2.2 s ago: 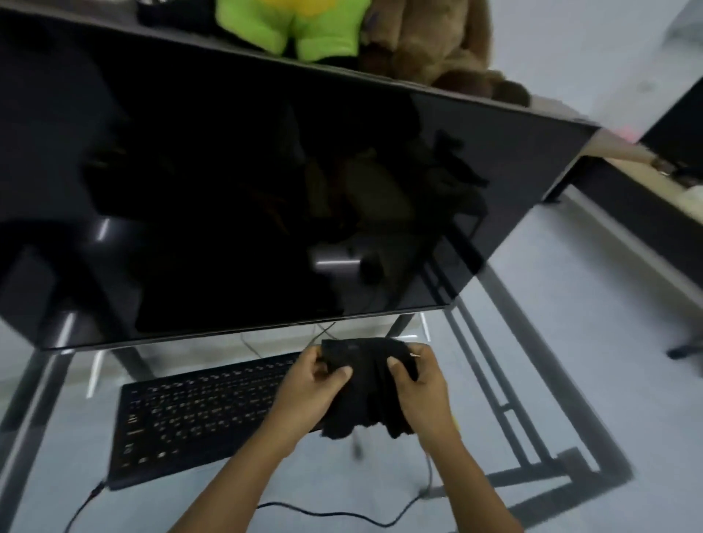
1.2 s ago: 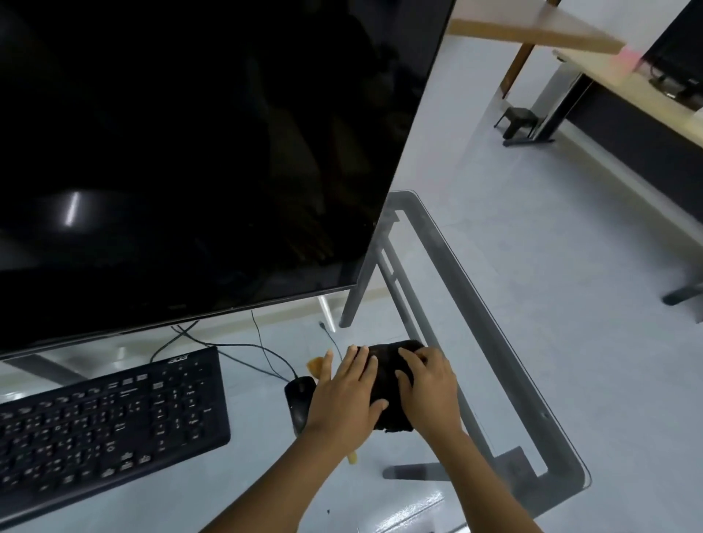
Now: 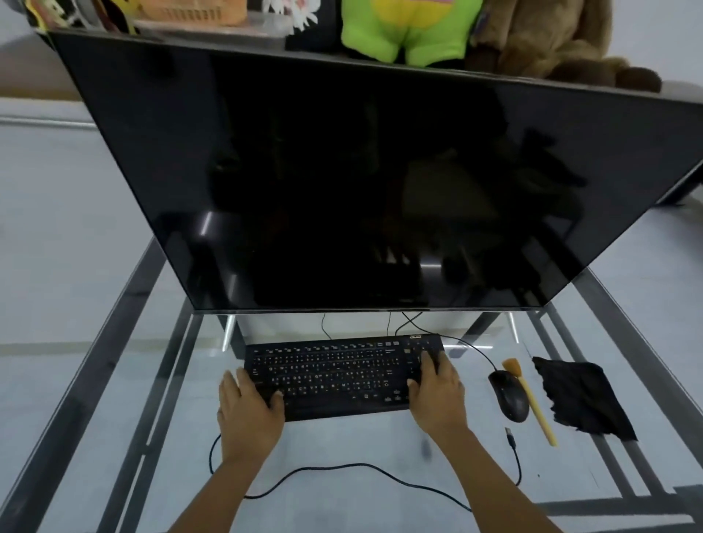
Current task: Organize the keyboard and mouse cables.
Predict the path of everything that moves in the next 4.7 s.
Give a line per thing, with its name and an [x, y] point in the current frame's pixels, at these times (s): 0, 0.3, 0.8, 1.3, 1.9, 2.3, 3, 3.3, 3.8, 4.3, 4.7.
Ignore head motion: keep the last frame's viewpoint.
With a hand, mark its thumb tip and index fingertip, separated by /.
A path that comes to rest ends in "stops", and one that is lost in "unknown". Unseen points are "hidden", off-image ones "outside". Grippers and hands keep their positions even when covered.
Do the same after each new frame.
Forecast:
black keyboard: [344, 377] [342, 375] [329, 351] [327, 335] [338, 332] stops
black computer mouse: [509, 395] [509, 395] [509, 395] [509, 395] [481, 372] [475, 365] [481, 320] [487, 321] [484, 330] stops
black USB cable: [357, 465] [357, 465] [357, 465] [357, 465] [357, 465] [357, 465] [357, 465] [357, 465] [357, 465] [285, 495] [292, 428]
left hand: [277, 395]/[240, 373] [248, 389]/[240, 397] [231, 371]/[238, 369] [238, 346]/[238, 341] [341, 356]/[323, 329] [378, 351]/[364, 330] [394, 343]/[376, 318] [394, 344]/[379, 317] [323, 357]/[310, 336] [223, 459]/[226, 436] [243, 378]/[247, 374]
right hand: [411, 379]/[426, 353] [427, 373]/[446, 373] [411, 353]/[420, 351] [407, 335]/[416, 336] [470, 370]/[487, 350] [471, 375]/[480, 355] [477, 324]/[488, 313] [484, 324]/[495, 314] [385, 348]/[385, 333] [267, 420]/[260, 410] [251, 403]/[255, 362]

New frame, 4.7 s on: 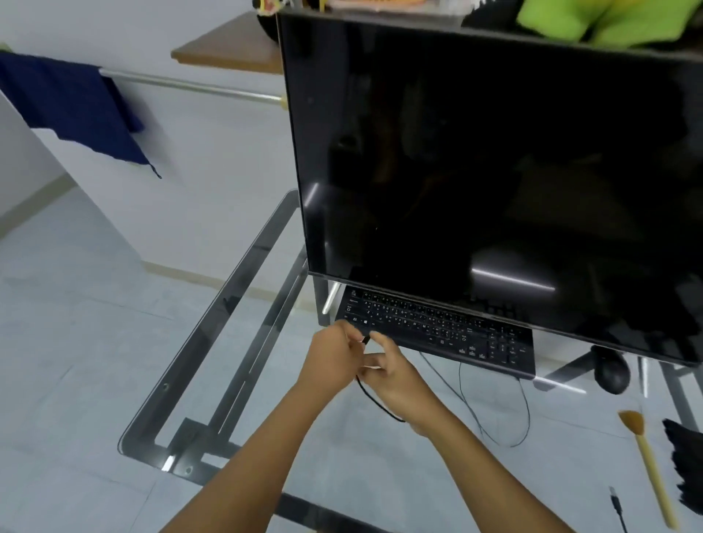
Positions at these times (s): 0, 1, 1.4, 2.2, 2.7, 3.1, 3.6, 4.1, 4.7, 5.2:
black USB cable: [376, 400] [649, 262] [596, 244] [590, 218] [698, 86] [615, 180] [629, 225] [617, 214] [634, 229] [643, 233]
left hand: [353, 340]/[358, 338] outside [564, 145]/[585, 142] [545, 66]/[570, 101] [616, 38]/[662, 97] [605, 102]/[593, 212] [643, 153]/[568, 215] [606, 145]/[572, 198] [618, 183]/[600, 231] [599, 190]/[599, 225]
right hand: [360, 366]/[367, 329] [645, 296]/[614, 292] [644, 267]/[610, 272] [575, 237]/[545, 249] [633, 166]/[594, 181] [586, 200]/[580, 211] [604, 189]/[577, 203] [581, 232]/[568, 203] [602, 232]/[574, 213] [600, 222]/[581, 217]

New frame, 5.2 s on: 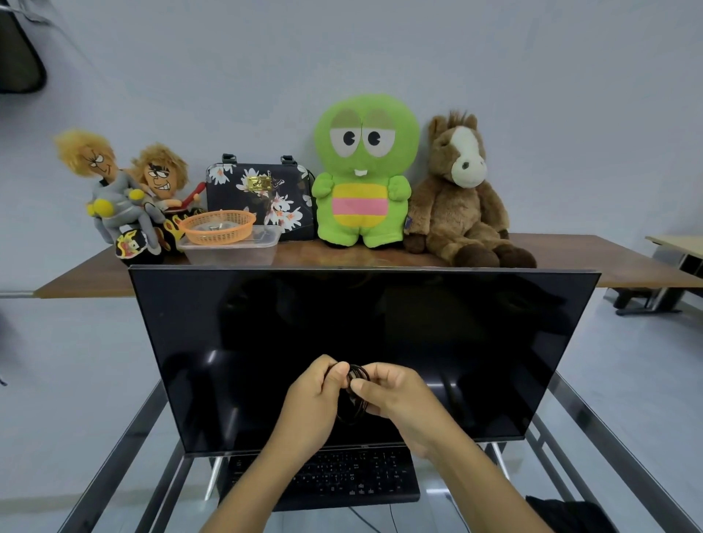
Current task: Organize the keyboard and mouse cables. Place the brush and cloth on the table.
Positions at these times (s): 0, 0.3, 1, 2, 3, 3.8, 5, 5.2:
black cloth: [571, 517] [571, 517] [571, 517] [571, 517] [571, 517] [552, 518] outside outside
black USB cable: [351, 392] [351, 392] [352, 399] [441, 465] [428, 447] [416, 446] hidden hidden
yellow-handled brush: hidden hidden hidden [519, 531] [519, 531] [519, 531] outside [652, 244]
left hand: [343, 363]/[349, 385] [344, 362]/[349, 378] [349, 374]/[359, 391] [414, 483]/[404, 450] [406, 497]/[393, 477] [483, 495]/[468, 499] [688, 307]/[676, 322] [615, 226]/[609, 241]
right hand: [352, 381]/[342, 380] [356, 377]/[346, 370] [348, 407]/[348, 372] [455, 483]/[452, 482] [439, 452]/[437, 459] [567, 503]/[580, 498] outside [694, 206]/[690, 219]

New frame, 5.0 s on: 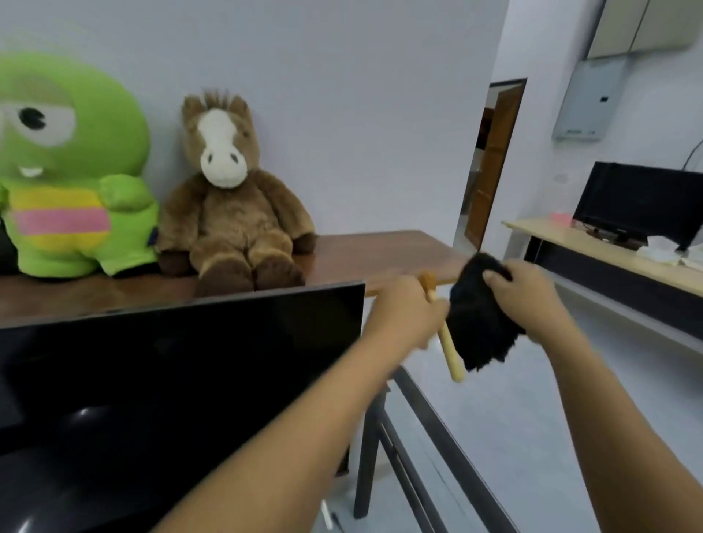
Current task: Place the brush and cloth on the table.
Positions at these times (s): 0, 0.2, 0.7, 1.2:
black cloth: [481, 313] [443, 225] [400, 246] [401, 244]
yellow-handled brush: [444, 332] [389, 232] [347, 243] [356, 255]
left hand: [444, 298]/[434, 317] [378, 210]/[373, 228] [339, 229]/[333, 243] [354, 247]/[345, 254]
right hand: [484, 270]/[488, 285] [445, 181]/[445, 196] [415, 225]/[416, 233] [369, 249]/[376, 239]

